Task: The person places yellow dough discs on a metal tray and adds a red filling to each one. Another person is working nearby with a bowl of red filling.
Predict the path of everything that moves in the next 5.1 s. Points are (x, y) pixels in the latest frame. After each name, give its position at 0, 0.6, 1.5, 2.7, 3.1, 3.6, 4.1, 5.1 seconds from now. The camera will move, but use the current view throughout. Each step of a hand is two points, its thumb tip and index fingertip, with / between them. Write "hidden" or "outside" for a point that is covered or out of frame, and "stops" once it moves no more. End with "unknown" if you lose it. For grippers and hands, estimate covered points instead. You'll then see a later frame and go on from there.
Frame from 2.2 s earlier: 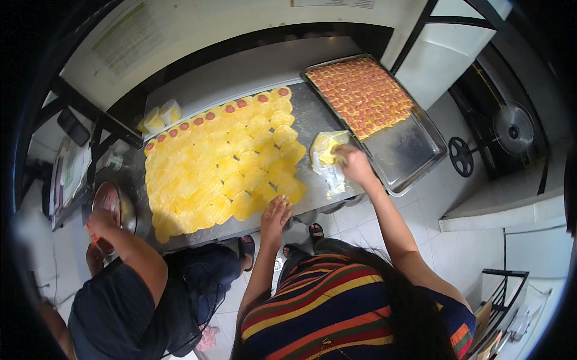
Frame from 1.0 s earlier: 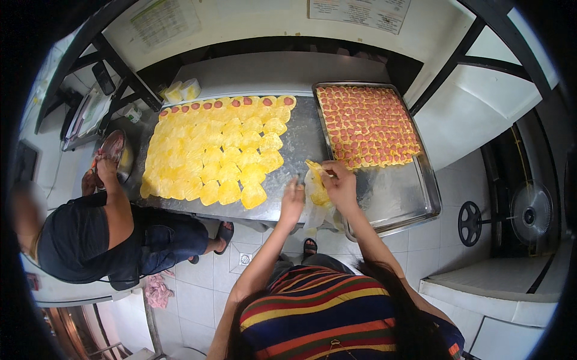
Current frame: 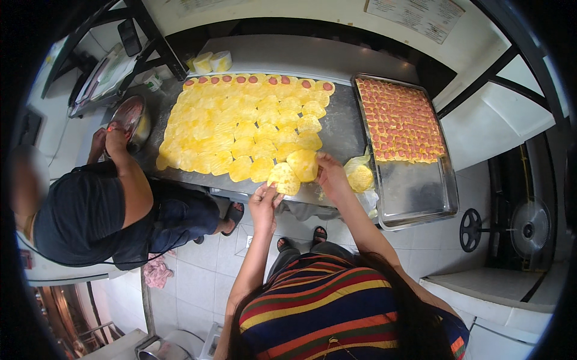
small stack of yellow wrappers: (283, 179) (275, 187) (286, 188) (284, 185) (293, 182) (297, 155) (272, 171) (279, 161)
yellow dough disc: hidden hidden hidden hidden hidden (325, 133) (338, 104) (335, 102)
left hand: (272, 186)/(274, 182) (261, 196)/(263, 191) (279, 192)/(280, 188) (276, 191)/(278, 187) (286, 184)/(288, 181) (283, 166)/(287, 163) (263, 177)/(266, 173) (266, 167)/(270, 161)
right hand: (318, 157)/(315, 156) (322, 167)/(320, 160) (295, 189)/(295, 185) (289, 193)/(291, 184) (299, 185)/(299, 180) (342, 126)/(334, 123) (342, 116)/(348, 107) (339, 110)/(333, 107)

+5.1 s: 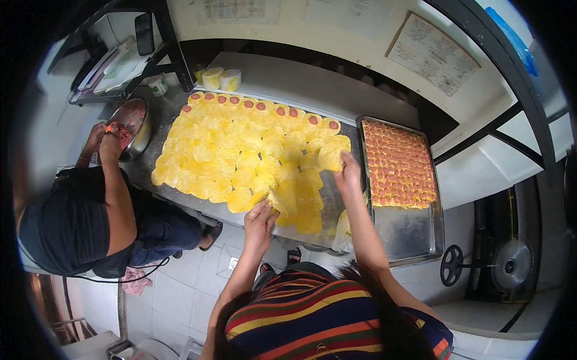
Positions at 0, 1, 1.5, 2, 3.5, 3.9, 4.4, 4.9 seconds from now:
plastic bag of yellow wrappers: (343, 234) (343, 234) (343, 234) (343, 234) (343, 234) (343, 234) (343, 234) (355, 225)
small stack of yellow wrappers: (280, 200) (280, 208) (278, 212) (278, 209) (289, 218) (298, 210) (288, 217) (292, 229)
yellow dough disc: hidden hidden hidden hidden hidden (307, 207) (329, 208) (329, 209)
left hand: (267, 204)/(272, 199) (273, 207)/(277, 202) (267, 211)/(272, 205) (273, 212)/(278, 206) (279, 217)/(283, 211) (284, 214)/(288, 209) (275, 215)/(282, 208) (291, 226)/(291, 222)
right hand: (342, 153)/(337, 149) (287, 206)/(285, 200) (344, 164)/(347, 162) (288, 211)/(286, 204) (294, 217)/(294, 211) (315, 206)/(314, 202) (336, 205)/(339, 197) (329, 231)/(347, 208)

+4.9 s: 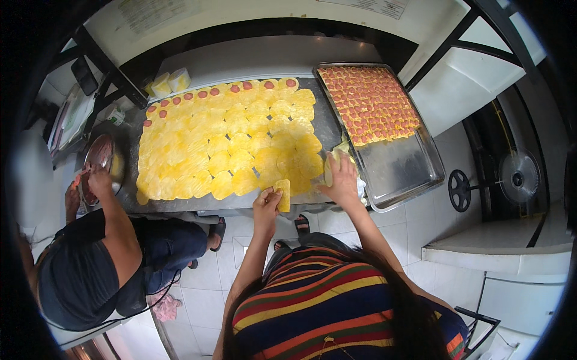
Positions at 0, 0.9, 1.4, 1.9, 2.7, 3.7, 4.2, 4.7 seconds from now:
plastic bag of yellow wrappers: (339, 168) (372, 175) (303, 185) (290, 167) (298, 59) (292, 62) stops
small stack of yellow wrappers: (282, 195) (318, 184) stops
yellow wrapper with red filling: (290, 83) (290, 83) (290, 83) (290, 83) (290, 83) (295, 87) (295, 76) (284, 183)
left hand: (279, 192)/(279, 188) (313, 178)/(307, 164) (277, 173)/(293, 166) (258, 170)/(281, 160) (247, 176)/(252, 173) (219, 208)/(223, 202) (225, 176)/(233, 172) (274, 190)/(271, 183)
right hand: (321, 186)/(331, 156) (357, 197)/(371, 158) (308, 207)/(300, 168) (310, 154)/(308, 143) (304, 56)/(301, 55) (305, 86)/(307, 84) (308, 80)/(304, 79) (292, 177)/(293, 174)

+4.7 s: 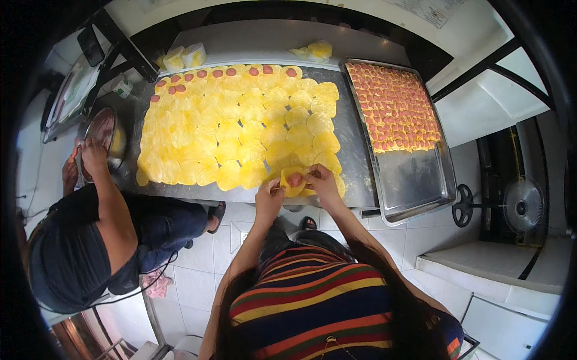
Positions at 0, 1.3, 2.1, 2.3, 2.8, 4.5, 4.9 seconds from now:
yellow wrapper with red filling: (294, 180) (294, 197) (297, 199) (298, 197) (298, 200) (433, 157) (432, 145)
left hand: (283, 187)/(281, 178) (291, 204)/(284, 194) (296, 206)/(292, 192) (296, 205)/(292, 190) (295, 206)/(290, 196) (283, 217)/(279, 204) (282, 226)/(278, 211)
right hand: (304, 176)/(305, 173) (303, 197)/(302, 188) (305, 200)/(299, 190) (305, 200)/(301, 190) (303, 201)/(299, 193) (429, 158)/(433, 153) (430, 148)/(435, 142)

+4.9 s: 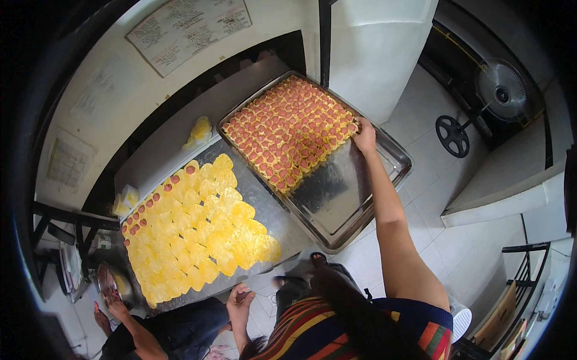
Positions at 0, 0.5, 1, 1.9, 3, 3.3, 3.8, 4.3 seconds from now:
yellow wrapper with red filling: (190, 169) (190, 169) (190, 169) (207, 152) (259, 261) (257, 262) (258, 267) (257, 267)
left hand: (253, 296)/(244, 286) (261, 295)/(252, 285) (249, 303)/(242, 296) (227, 296)/(223, 290) (257, 269)/(251, 265) (257, 270)/(251, 272) (254, 276)/(247, 272) (258, 275)/(248, 268)
right hand: (356, 130)/(357, 120) (353, 131)/(356, 124) (312, 122)/(309, 113) (215, 149)/(213, 149) (261, 257)/(257, 254) (264, 262)/(258, 253) (265, 262)/(258, 258) (263, 268)/(252, 261)

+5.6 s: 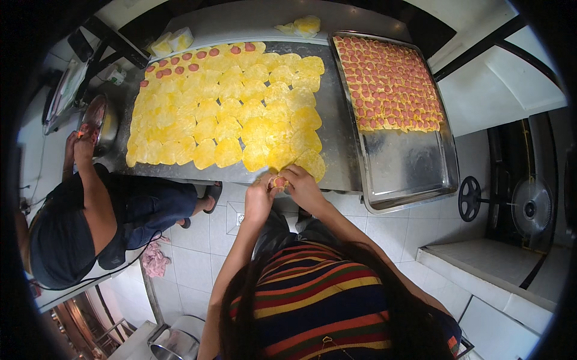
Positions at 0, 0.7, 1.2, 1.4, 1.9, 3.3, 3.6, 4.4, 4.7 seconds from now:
yellow wrapper with red filling: (279, 183) (280, 182) (278, 182) (277, 181) (357, 152) (435, 136) stops
left hand: (279, 189)/(275, 178) (278, 188)/(275, 178) (277, 188)/(273, 177) (278, 186)/(272, 176) (280, 187)/(277, 174) (277, 206)/(277, 193) (274, 209)/(274, 194) (267, 216)/(265, 203) (265, 217)/(263, 206)
right hand: (290, 186)/(282, 174) (289, 184)/(284, 173) (288, 184)/(279, 173) (285, 185)/(277, 172) (356, 158)/(363, 150) (433, 137)/(441, 134) (432, 134)/(438, 130) (432, 133)/(437, 130) (430, 137)/(435, 133)

